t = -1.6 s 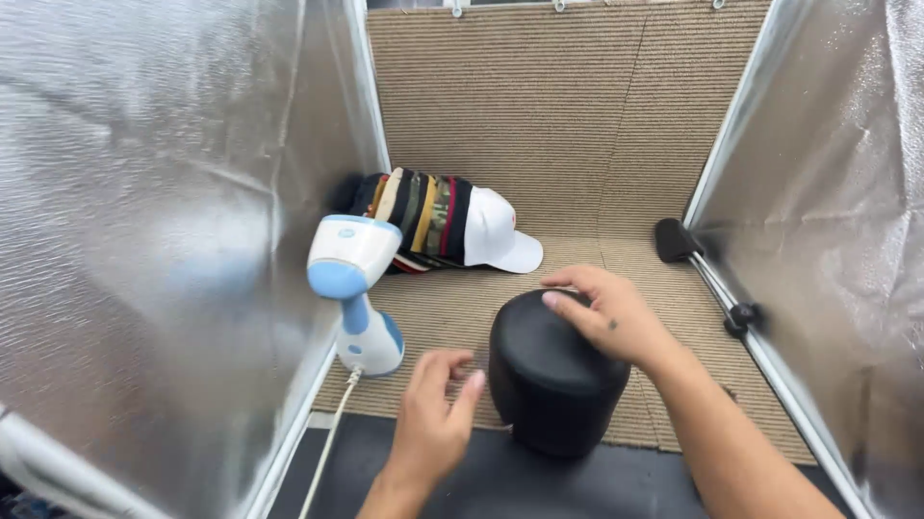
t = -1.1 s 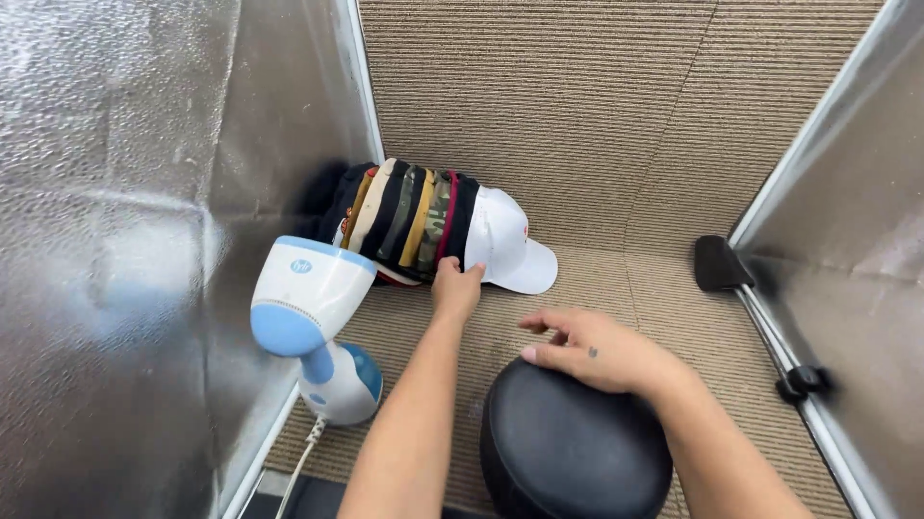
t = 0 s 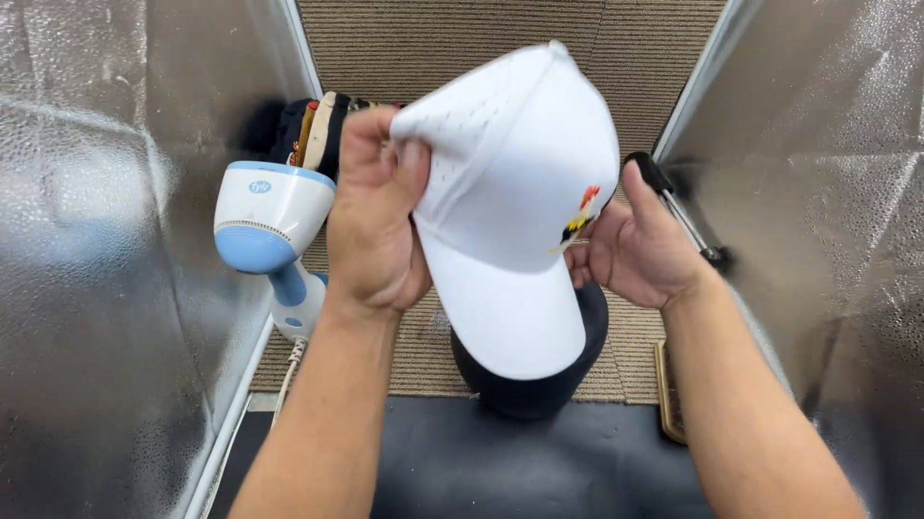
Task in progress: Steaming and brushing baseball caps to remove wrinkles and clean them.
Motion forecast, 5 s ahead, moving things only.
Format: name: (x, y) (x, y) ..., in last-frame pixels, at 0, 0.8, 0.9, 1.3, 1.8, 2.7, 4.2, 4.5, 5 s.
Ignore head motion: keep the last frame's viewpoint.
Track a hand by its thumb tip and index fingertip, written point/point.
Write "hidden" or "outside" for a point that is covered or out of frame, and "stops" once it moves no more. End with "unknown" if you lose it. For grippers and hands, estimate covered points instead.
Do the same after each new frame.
white baseball cap with rooster logo: (513, 202) (569, 319) (566, 322) (564, 356) (541, 303) (539, 309) (536, 319) stops
left hand: (413, 147)/(405, 128) (459, 271)/(463, 274) (458, 280)/(460, 281) (480, 320)/(488, 299) (497, 224)/(486, 214) (504, 206)/(499, 213) (430, 308)/(425, 321) (508, 403)/(511, 403) (502, 417)/(496, 412)
right hand: (639, 166)/(549, 208) (659, 194)/(598, 250) (650, 206)/(601, 277) (631, 292)/(607, 297) (573, 245)/(566, 218) (553, 216)/(538, 203) (567, 216)/(551, 215) (562, 224)/(546, 220) (532, 225)/(524, 233)

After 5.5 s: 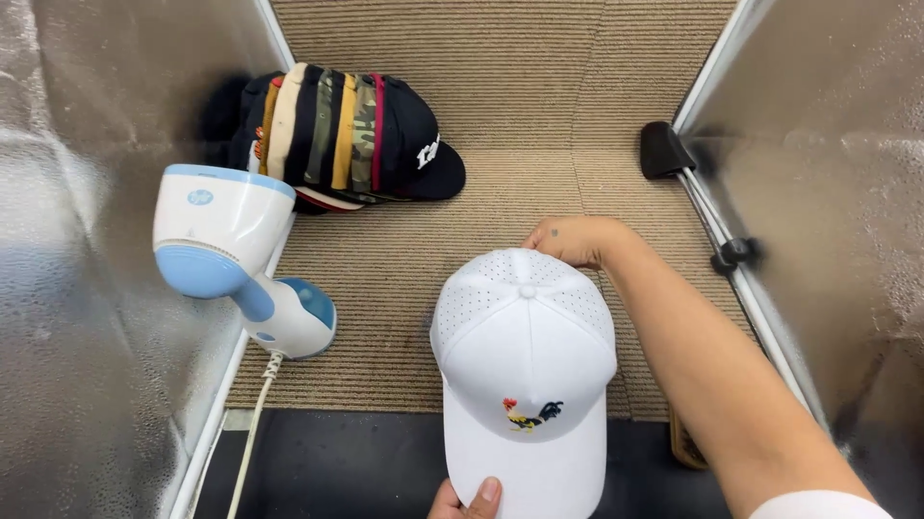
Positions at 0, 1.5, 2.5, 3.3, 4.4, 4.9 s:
white baseball cap with rooster logo: (525, 378) (528, 499) outside (523, 509) stops
wooden bristle brush: (686, 438) (686, 438) (686, 438) (698, 423) (554, 405) outside
left hand: (495, 466)/(493, 460) outside outside outside stops
right hand: (523, 287)/(512, 285) (618, 441)/(599, 409) (498, 403)/(492, 376) (663, 372)/(695, 353) (556, 390)/(535, 357) outside/(518, 490)

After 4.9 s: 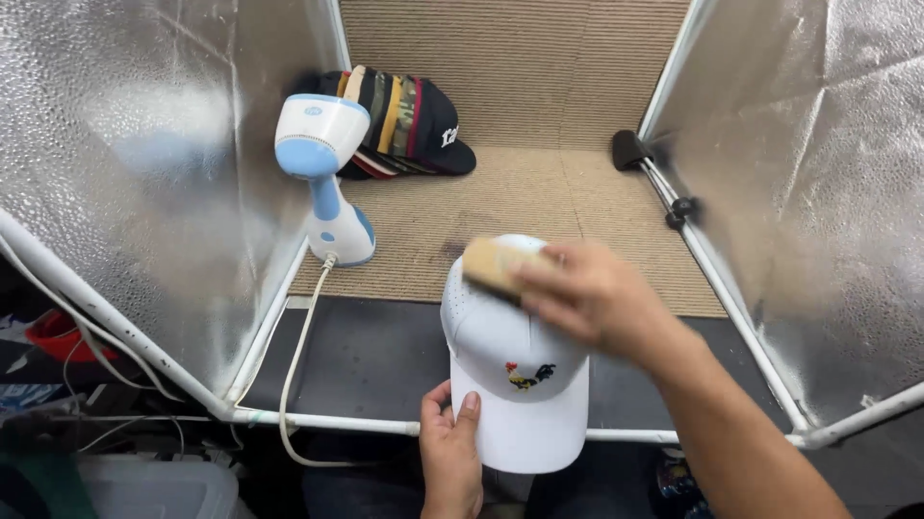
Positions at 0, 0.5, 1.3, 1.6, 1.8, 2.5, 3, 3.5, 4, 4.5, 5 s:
wooden bristle brush: (511, 272) (520, 254) (557, 233) (539, 240) (554, 234) (572, 224) (580, 243) (610, 329) (597, 267) (587, 265) (570, 249)
left hand: (469, 398)/(458, 388) (468, 396)/(455, 387) (579, 365)/(553, 321) (576, 364)/(552, 320) (574, 361)/(551, 317) (573, 364)/(549, 318) (557, 371)/(536, 317) (572, 363)/(536, 316) stops
right hand: (533, 298)/(519, 267) (550, 270)/(533, 248) (559, 228)/(550, 221) (544, 236)/(533, 227) (567, 231)/(558, 229) (563, 224)/(545, 224) (593, 242)/(579, 223) (620, 313)/(605, 306) (607, 269)/(598, 256) (598, 270)/(597, 245) (559, 235)/(561, 254)

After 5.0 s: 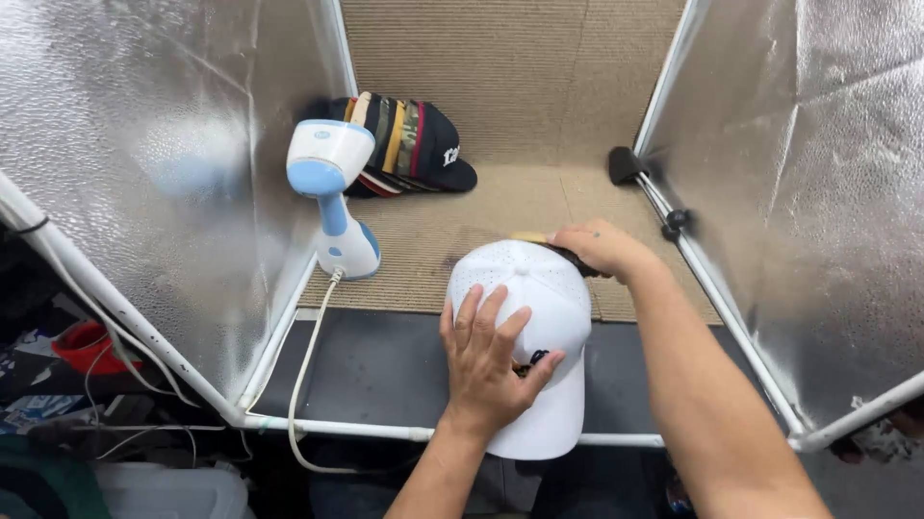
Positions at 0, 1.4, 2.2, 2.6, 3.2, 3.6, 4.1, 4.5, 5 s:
wooden bristle brush: (559, 251) (603, 297) (528, 281) (598, 300) (550, 267) (587, 243) (517, 243) (528, 241) (445, 261)
left hand: (561, 352)/(527, 316) (559, 359)/(529, 317) (558, 359)/(527, 312) (559, 359)/(529, 313) (556, 362)/(528, 316) (554, 328)/(520, 288) (526, 286)/(524, 250) (521, 261)/(530, 243) (466, 242)/(459, 249)
right hand: (550, 238)/(553, 257) (618, 298)/(609, 289) (550, 293)/(543, 262) (565, 260)/(565, 264) (567, 259)/(558, 246) (567, 272)/(608, 233) (509, 353)/(534, 303) stops

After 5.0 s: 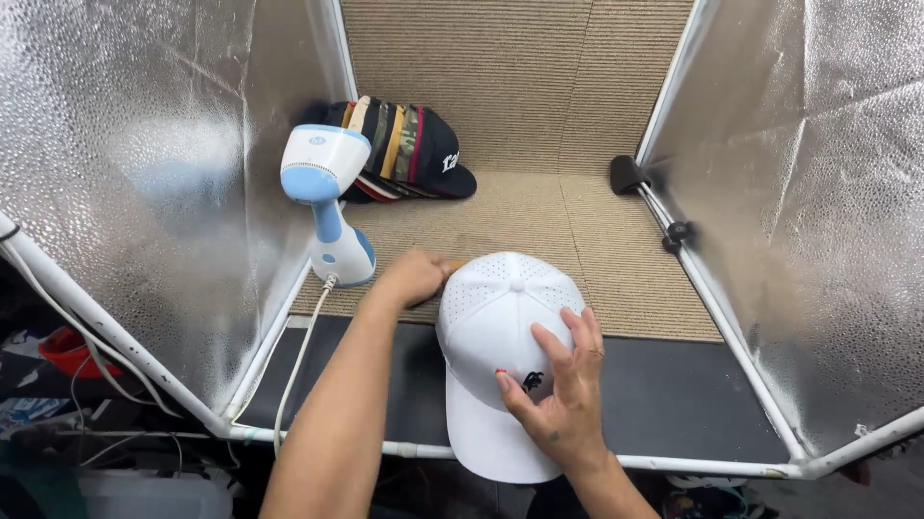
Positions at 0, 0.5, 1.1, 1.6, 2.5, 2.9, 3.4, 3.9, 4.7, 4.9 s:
wooden bristle brush: (442, 274) (549, 273) (504, 237) (437, 284) (426, 347) (427, 317) (451, 296) (471, 299) (440, 285) (454, 279)
left hand: (464, 255)/(457, 261) (538, 294)/(552, 277) (504, 253)/(507, 243) (441, 268)/(436, 278) (425, 348)/(421, 338) (420, 323)/(412, 311) (456, 308)/(446, 289) (462, 323)/(449, 295) (445, 300)/(432, 282) (465, 306)/(455, 277)

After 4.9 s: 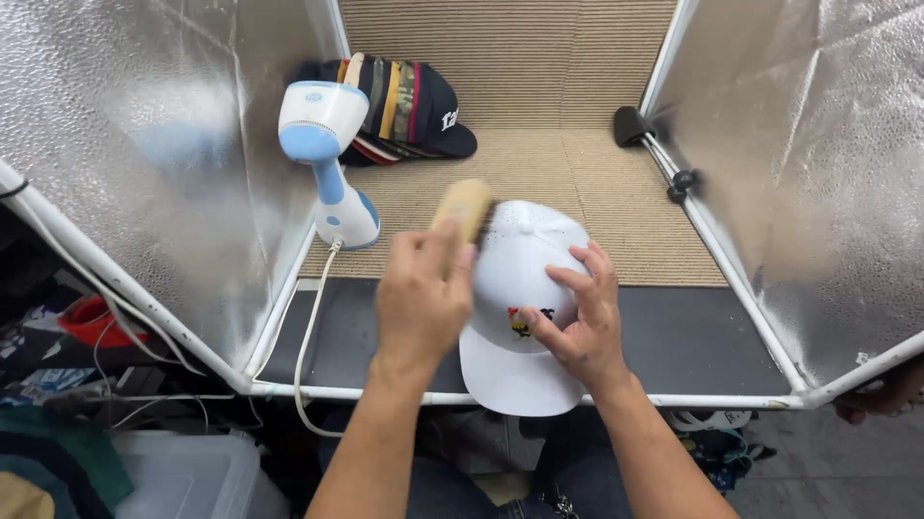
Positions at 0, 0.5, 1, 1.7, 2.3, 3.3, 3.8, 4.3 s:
wooden bristle brush: (459, 226) (472, 229) (441, 284) (479, 224) (477, 207) (551, 205) (491, 187) (443, 248)
left hand: (471, 252)/(460, 225) (478, 258)/(468, 228) (428, 278)/(426, 273) (485, 252)/(476, 227) (473, 220)/(466, 209) (539, 201)/(540, 193) (490, 195)/(488, 189) (433, 257)/(429, 250)
right hand: (522, 311)/(549, 271) (520, 311)/(548, 272) (509, 323)/(557, 261) stops

